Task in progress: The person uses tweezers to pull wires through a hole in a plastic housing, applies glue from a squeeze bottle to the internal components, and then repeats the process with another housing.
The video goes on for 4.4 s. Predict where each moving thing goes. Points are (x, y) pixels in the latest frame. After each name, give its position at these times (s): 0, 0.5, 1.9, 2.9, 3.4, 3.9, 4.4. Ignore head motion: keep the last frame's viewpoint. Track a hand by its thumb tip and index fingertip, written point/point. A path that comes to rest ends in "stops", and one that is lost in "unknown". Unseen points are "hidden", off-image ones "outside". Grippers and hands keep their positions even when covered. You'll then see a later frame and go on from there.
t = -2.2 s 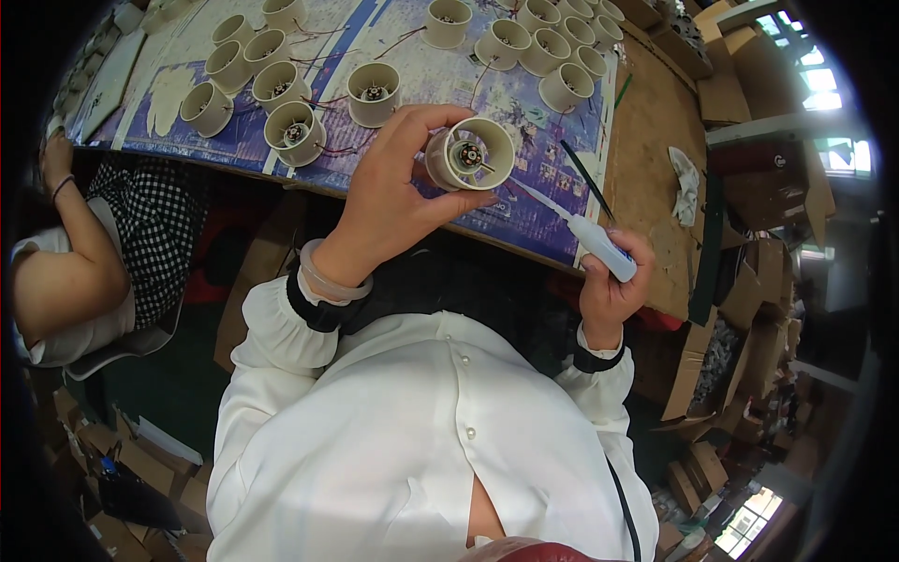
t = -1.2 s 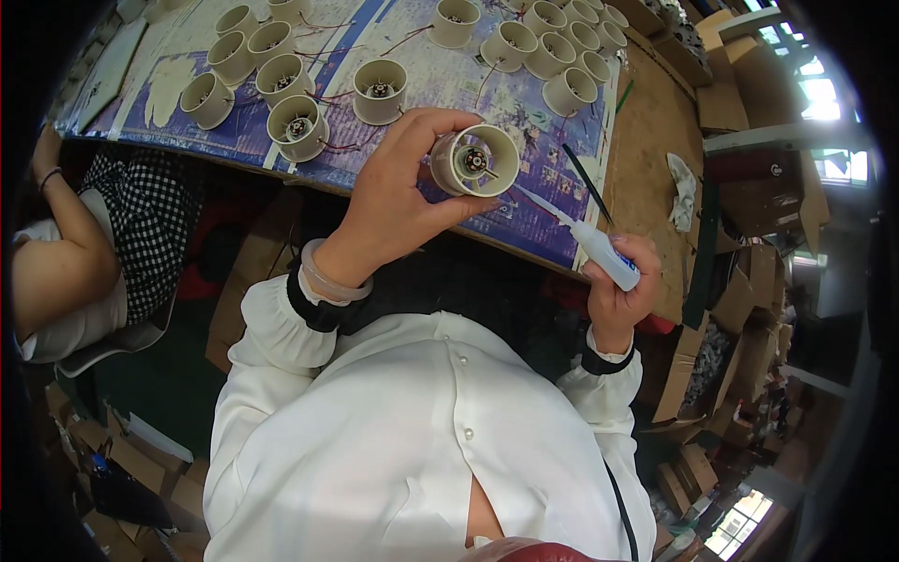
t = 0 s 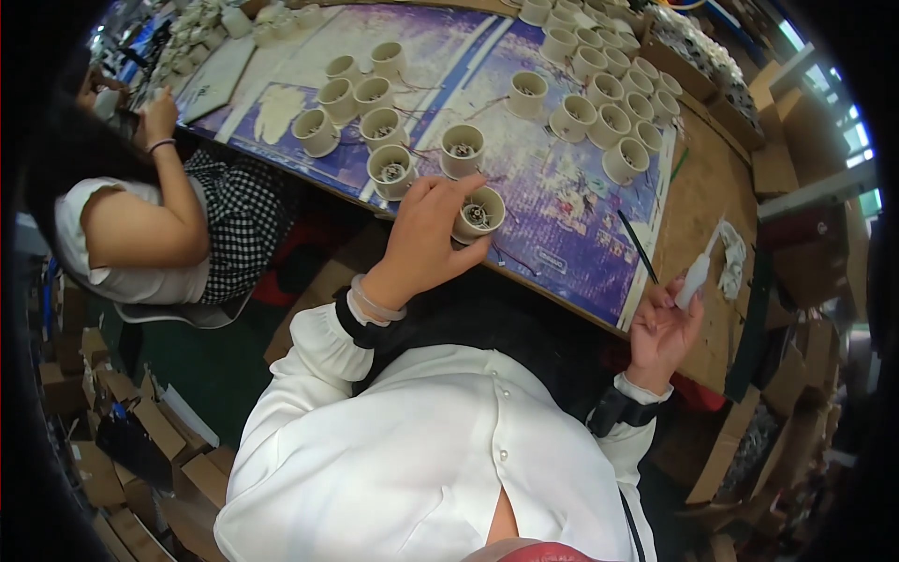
cream plastic housing with wires: (478, 214) hidden (426, 156) (426, 156) (426, 156) (426, 156) (418, 148)
cream plastic housing with wires: (461, 150) (461, 150) (461, 150) (461, 150) (461, 150) (461, 150) (439, 120)
cream plastic housing with wires: (391, 171) (391, 171) (391, 171) (322, 127) (306, 118) (295, 113) (295, 113)
cream plastic housing with wires: (372, 96) (372, 96) (372, 96) (387, 85) (377, 64) stops
left hand: (480, 238)/(479, 181) (475, 180)/(486, 148) (395, 165)/(357, 114) (342, 144)/(344, 99) (323, 140)/(331, 99) (352, 124)/(351, 86) (416, 170)/(407, 159)
right hand: (699, 295)/(689, 274) (708, 283)/(704, 262) (426, 134)/(395, 83) (397, 101)/(367, 79) (377, 68)/(366, 49) (427, 85)/(407, 62) (443, 94)/(450, 90)

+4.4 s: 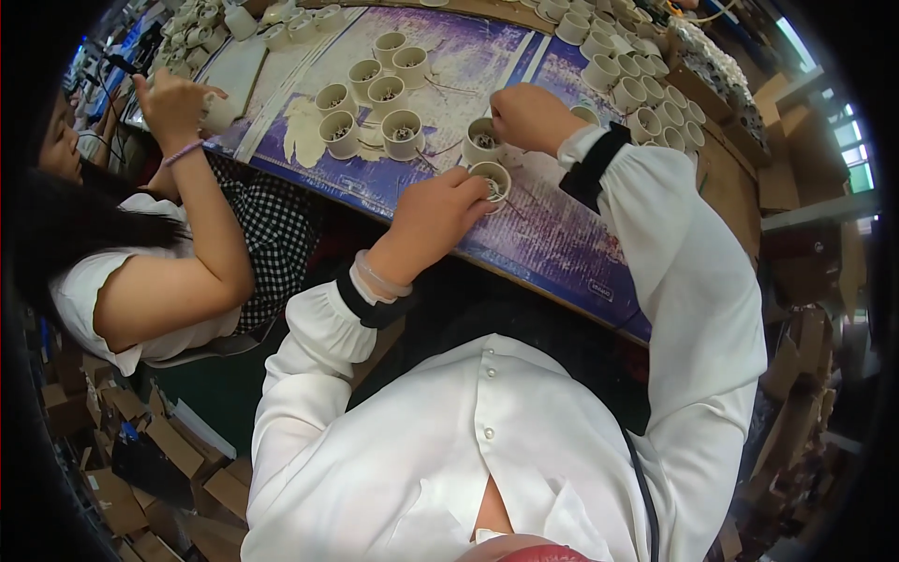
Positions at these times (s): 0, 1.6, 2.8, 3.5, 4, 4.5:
cream plastic housing with wires: (487, 184) (593, 199) stops
cream plastic housing with wires: (485, 140) (662, 166) (625, 217) (625, 217) (633, 206) (631, 216)
cream plastic housing with wires: (583, 118) (583, 118) (583, 118) (583, 118) (568, 181) (565, 208)
left hand: (488, 209)/(479, 198) (614, 152)/(594, 103) (605, 143)/(601, 112) (575, 219)/(584, 150) (569, 206)/(584, 150) (560, 228)/(573, 176)
right hand: (500, 121)/(504, 115) (666, 180)/(677, 155) (630, 128)/(634, 102) (663, 249)/(687, 207) (634, 225)/(661, 185) (639, 237)/(642, 213)

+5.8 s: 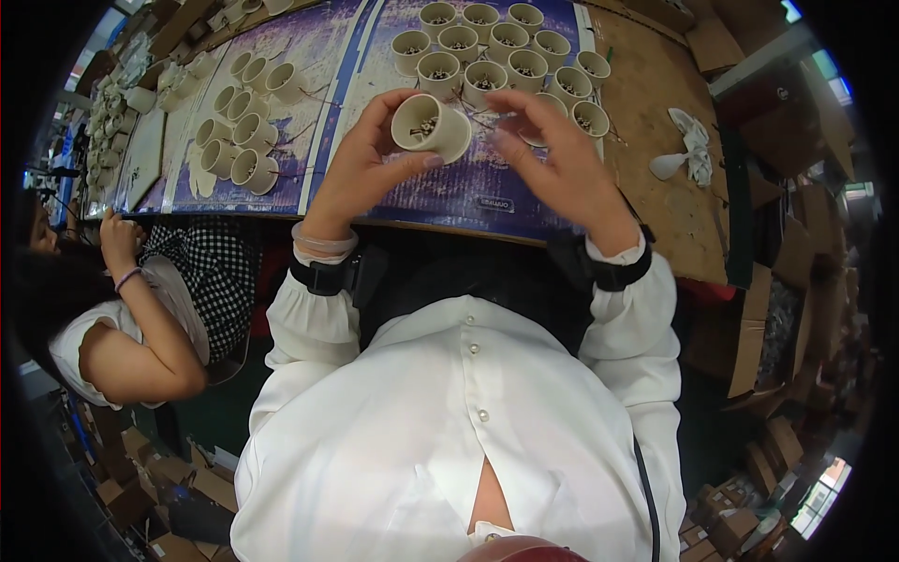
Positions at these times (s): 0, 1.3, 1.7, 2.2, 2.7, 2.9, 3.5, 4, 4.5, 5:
cream plastic housing with wires: (430, 128) (465, 157) (458, 120) (402, 116) (425, 144) (428, 152) (448, 154) (472, 152) (491, 148) (483, 155)
left hand: (438, 161)/(430, 96) (401, 120)/(407, 91) (437, 118)/(445, 87) (381, 102)/(440, 91) (393, 113)/(435, 108) (408, 127)/(434, 108) (419, 121)/(451, 119) (468, 141)/(469, 106) (501, 182)/(484, 110) (520, 188)/(483, 116)
right hand: (502, 152)/(488, 104) (466, 174)/(465, 122) (453, 138)/(479, 86) (487, 132)/(484, 118) (493, 133)/(486, 124) (488, 136)/(478, 127) (500, 137)/(487, 132) (528, 125)/(515, 120) (535, 125)/(525, 119) (521, 126)/(518, 126)

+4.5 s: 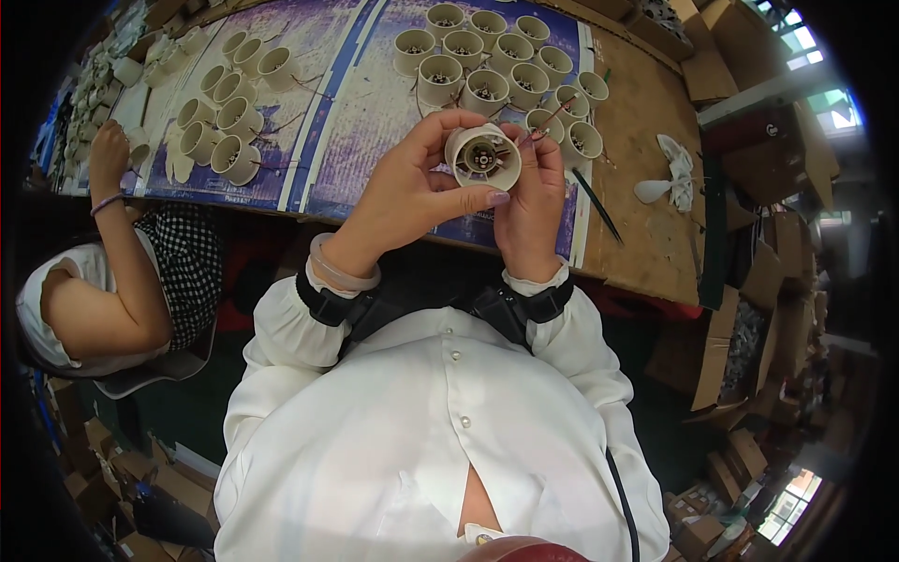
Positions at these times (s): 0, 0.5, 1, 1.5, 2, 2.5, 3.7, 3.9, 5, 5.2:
dark green tweezers: (597, 204) (597, 204) (597, 204) (597, 204) (597, 204) (597, 204) (597, 204) (597, 204) (546, 169) (528, 168)
cream plastic housing with wires: (483, 160) (474, 166) (468, 158) (467, 163) (455, 153) (440, 139) (437, 145) (425, 136) (442, 165) (443, 167)
left hand: (494, 199)/(484, 122) (512, 205)/(481, 129) (499, 188)/(478, 123) (495, 201)/(480, 131) (489, 182)/(464, 117) (456, 132)/(453, 106) (451, 155)/(464, 112) (459, 162)/(450, 114) (467, 196)/(454, 132) (470, 199)/(457, 132)
right hand: (531, 142)/(521, 134) (517, 141)/(513, 140) (513, 155)/(513, 130) (503, 172)/(508, 160) (495, 176)/(501, 168) (478, 173)/(489, 163) (469, 197)/(472, 187) (502, 208)/(509, 186) (530, 172)/(535, 153) (504, 173)/(510, 153)

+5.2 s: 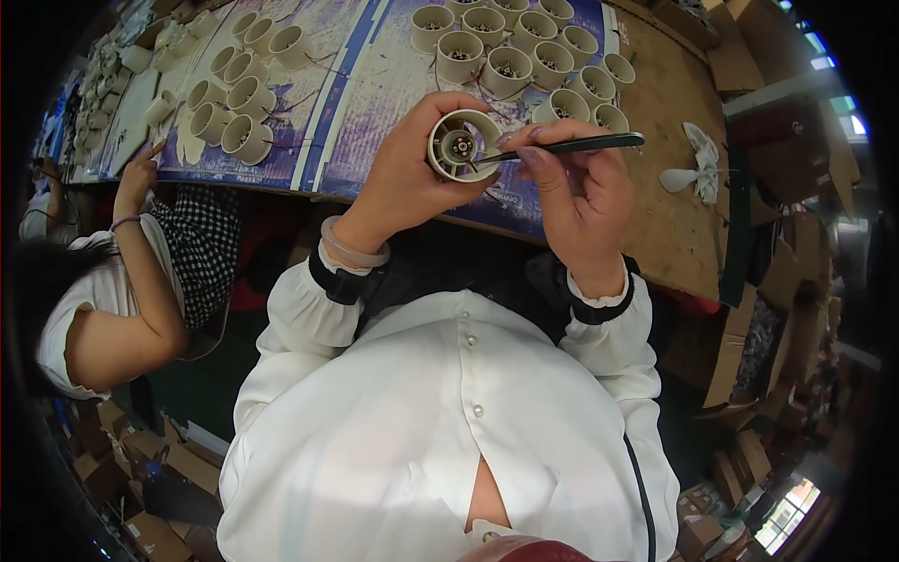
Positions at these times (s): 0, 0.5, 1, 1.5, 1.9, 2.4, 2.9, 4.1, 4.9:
dark green tweezers: (559, 148) (549, 158) (548, 159) (573, 147) (564, 140) (553, 146) (560, 150) (544, 138) (535, 154)
left hand: (493, 180)/(480, 110) (487, 180)/(476, 113) (494, 178)/(487, 112) (493, 173)/(483, 104) (494, 173)/(483, 106) (487, 167)/(472, 107) (486, 172)/(471, 107) (475, 165)/(461, 102) (477, 165)/(461, 104)
right hand: (531, 153)/(538, 132) (515, 159)/(519, 144) (507, 159)/(516, 145) (540, 150)/(549, 131) (528, 145)/(534, 128) (520, 147)/(529, 129) (524, 154)/(531, 137) (504, 140)/(513, 123) (498, 158)/(506, 142)

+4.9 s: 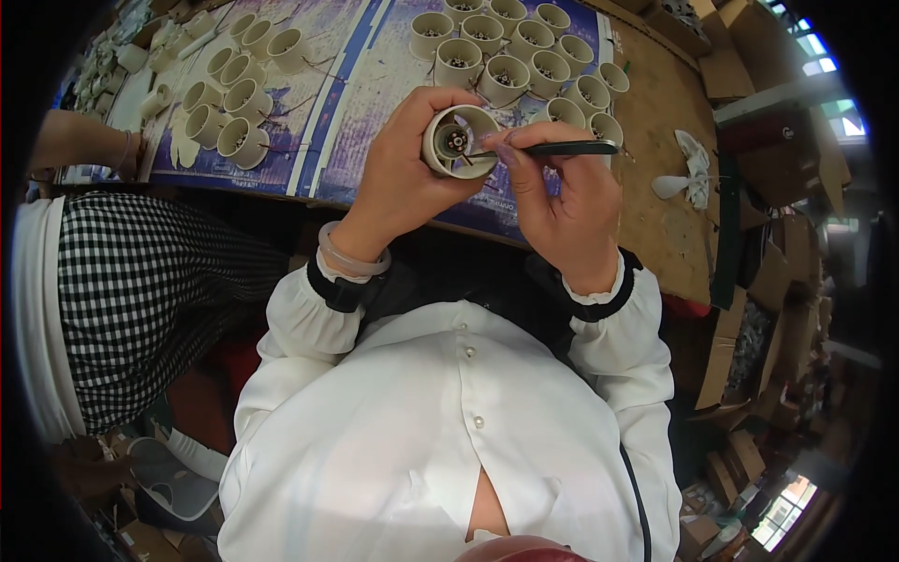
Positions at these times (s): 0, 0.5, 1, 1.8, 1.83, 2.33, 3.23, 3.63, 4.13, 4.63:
dark green tweezers: (545, 149) (548, 131) (541, 138) (629, 103) (618, 97) (508, 84) (533, 144) (526, 135) (548, 130) (542, 153)
cream plastic housing with wires: (462, 142) (459, 135) (463, 137) (421, 129) (412, 128) (377, 130) stops
cream plastic housing with wires: (548, 73) (548, 73) (548, 73) (548, 73) (548, 73) (548, 73) (497, 127) (426, 117) (425, 172) (458, 176)
left hand: (482, 167)/(468, 104) (485, 169)/(470, 108) (487, 174)/(475, 110) (448, 161)/(428, 108) (438, 160)/(417, 108) (405, 147)/(358, 98) (510, 149)/(487, 97) (381, 97)/(464, 87) (395, 141)/(469, 115) (451, 154)/(472, 123)
right hand: (510, 152)/(519, 135) (516, 136)/(521, 119) (511, 145)/(516, 128) (604, 100)/(596, 90) (599, 96)/(589, 86) (513, 97)/(510, 88) (544, 159)/(524, 147) (530, 123)/(508, 120) (530, 139)/(513, 126) (512, 165)/(509, 148)

